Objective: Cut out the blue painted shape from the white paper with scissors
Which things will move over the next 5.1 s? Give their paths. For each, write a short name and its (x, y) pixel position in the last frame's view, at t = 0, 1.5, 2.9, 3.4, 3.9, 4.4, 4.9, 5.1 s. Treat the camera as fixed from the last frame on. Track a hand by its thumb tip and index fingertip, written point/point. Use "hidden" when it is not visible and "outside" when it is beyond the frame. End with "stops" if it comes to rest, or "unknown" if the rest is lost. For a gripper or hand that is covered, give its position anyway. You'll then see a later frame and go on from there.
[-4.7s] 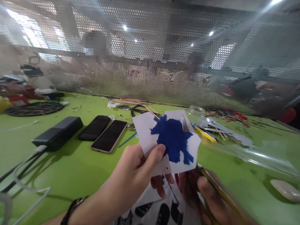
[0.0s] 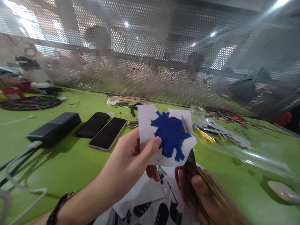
white paper with blue painted shape: (167, 134) (175, 148) (164, 129) (160, 127) (159, 128) stops
scissors with yellow and red handles: (193, 167) (199, 176) (191, 167) (190, 165) stops
left hand: (165, 138)/(157, 150) (179, 150)/(171, 183) (163, 134)/(153, 143) (157, 128)/(141, 140) (157, 128)/(144, 139) (159, 133)/(142, 141) (157, 129)/(143, 139) (157, 132)/(142, 139)
right hand: (188, 172)/(176, 189) (185, 173)/(178, 190) (190, 175)/(176, 191) (185, 178)/(176, 192) stops

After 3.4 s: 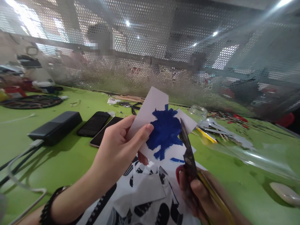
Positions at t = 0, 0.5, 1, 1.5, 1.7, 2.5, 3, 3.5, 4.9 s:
white paper with blue painted shape: (161, 127) (161, 127) (160, 129) (160, 129) (161, 130) (154, 126) (156, 122) (154, 121) (157, 118)
left hand: (158, 128)/(142, 140) (158, 128)/(145, 139) (160, 132)/(143, 141) (159, 129)/(143, 139) (158, 131)/(143, 139) (146, 113)/(142, 114) (161, 132)/(156, 162) (154, 132)/(140, 162) (159, 128)/(139, 143)
right hand: (185, 178)/(177, 192) (186, 178)/(176, 193) (188, 178)/(176, 192) (186, 176)/(177, 191) (187, 178)/(177, 192) (184, 178)/(179, 190) (183, 174)/(178, 188) (182, 174)/(179, 184) (181, 176)/(180, 187)

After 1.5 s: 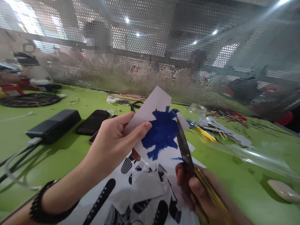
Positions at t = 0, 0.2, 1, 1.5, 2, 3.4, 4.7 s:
white paper with blue painted shape: (159, 126) (160, 127) (153, 123) (155, 120) (153, 118) (156, 116) (157, 115)
left hand: (158, 126)/(142, 137) (157, 129)/(142, 137) (145, 110)/(141, 112) (160, 130)/(155, 160) (153, 130)/(139, 159) (158, 126)/(138, 141) (152, 121)/(140, 138)
right hand: (185, 174)/(176, 188) (186, 176)/(176, 189) (183, 175)/(178, 187) (182, 171)/(177, 186) (181, 172)/(178, 181) (180, 173)/(179, 185) (180, 176)/(177, 187)

